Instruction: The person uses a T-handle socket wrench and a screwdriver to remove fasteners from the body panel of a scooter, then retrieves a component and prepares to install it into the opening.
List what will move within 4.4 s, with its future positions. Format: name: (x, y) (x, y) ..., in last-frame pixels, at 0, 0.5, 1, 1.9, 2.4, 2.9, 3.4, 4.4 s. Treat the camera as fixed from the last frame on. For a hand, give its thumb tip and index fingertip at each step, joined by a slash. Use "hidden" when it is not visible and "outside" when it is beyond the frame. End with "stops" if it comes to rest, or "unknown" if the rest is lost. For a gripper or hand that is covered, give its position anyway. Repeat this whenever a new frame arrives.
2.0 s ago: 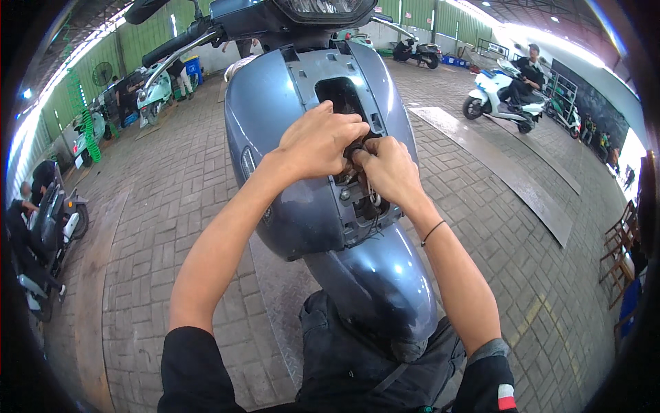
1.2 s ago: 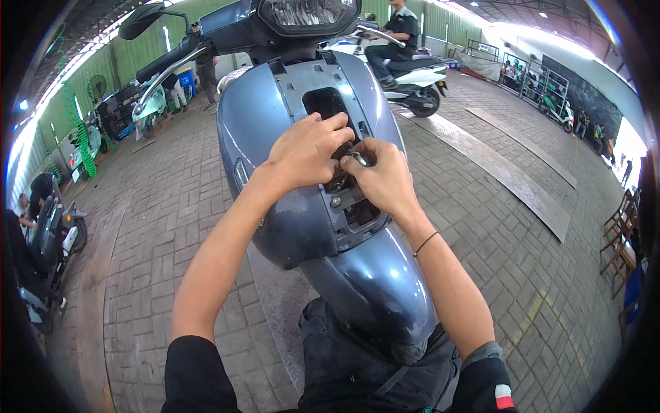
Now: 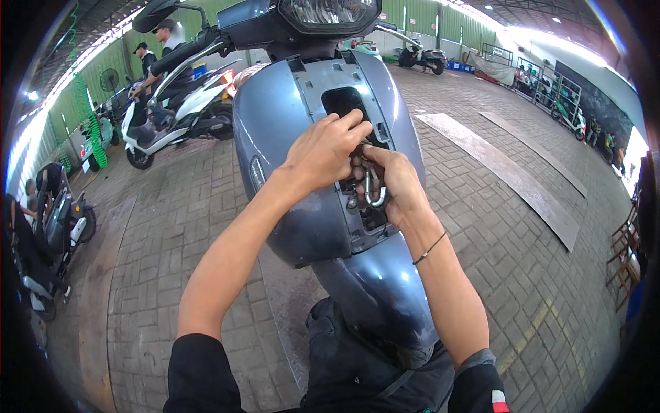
bunch of keys with silver carabiner: (373, 186) (370, 185) (372, 188) (378, 166) stops
right hand: (367, 148)/(355, 164) (372, 148)/(360, 156) (364, 149)/(357, 166) (366, 153)/(373, 159) (369, 164)/(375, 158) (366, 159)/(374, 162) stops

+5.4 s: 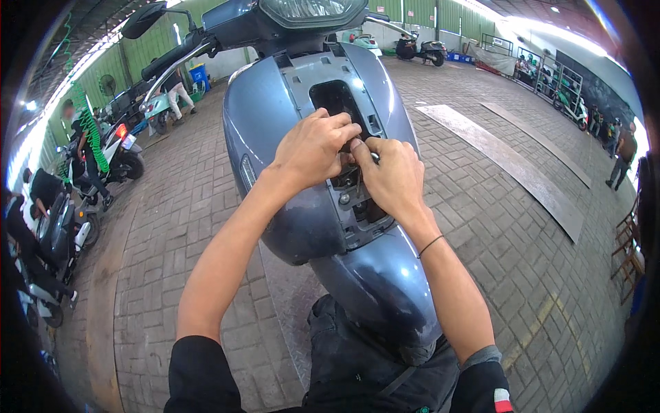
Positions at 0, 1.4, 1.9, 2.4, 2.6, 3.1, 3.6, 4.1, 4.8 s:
bunch of keys with silver carabiner: (372, 160) (364, 181) (365, 182) (359, 184) (360, 184) (366, 161) (359, 182) (355, 185) (351, 183)
right hand: (358, 146)/(366, 159) (358, 139)/(348, 159) (363, 143)/(347, 157) (365, 142)/(343, 157) (363, 141)/(343, 158) (350, 149)/(346, 160) (361, 143)/(343, 152) (346, 148)/(340, 161) (350, 144)/(360, 161)

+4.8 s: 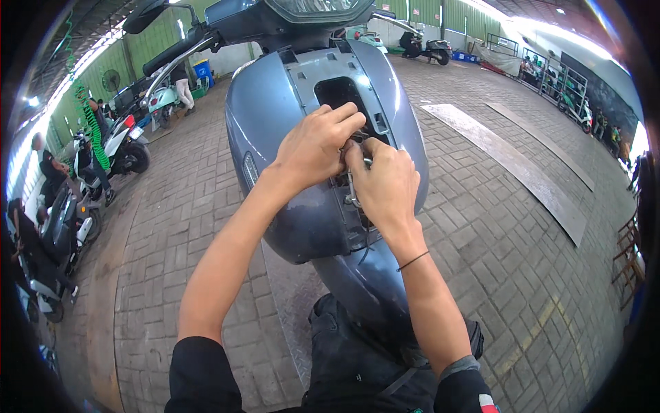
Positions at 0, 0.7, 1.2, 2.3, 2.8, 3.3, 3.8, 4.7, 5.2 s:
bunch of keys with silver carabiner: (355, 183) (354, 182) (357, 182) (367, 166) (368, 164) (368, 163) (364, 162) (363, 184) (363, 178)
left hand: (344, 144)/(354, 129) (342, 147)/(353, 130) (344, 146)/(359, 129) (338, 150)/(358, 130) (338, 151)/(356, 131) (341, 150)/(353, 130) (340, 153)/(360, 137) (345, 159)/(361, 136) (352, 173)/(357, 139)
right hand: (354, 142)/(365, 160) (353, 145)/(363, 159) (361, 137)/(364, 159) (357, 150)/(370, 152) (361, 146)/(370, 155) (360, 149)/(367, 154) (363, 157)/(373, 158) (350, 160)/(369, 174) (356, 172)/(366, 174)

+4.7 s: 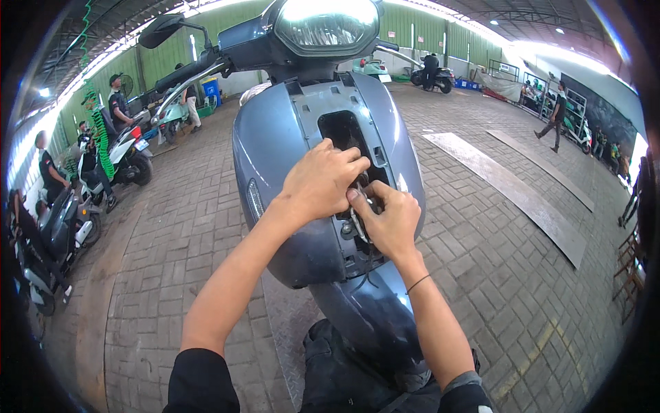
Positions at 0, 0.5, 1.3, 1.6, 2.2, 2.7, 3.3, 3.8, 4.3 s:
left hand: (346, 190)/(362, 168) (352, 203)/(358, 171) (348, 194)/(359, 173) (348, 194)/(357, 173) (348, 193)/(355, 171) (348, 191)/(353, 168) stops

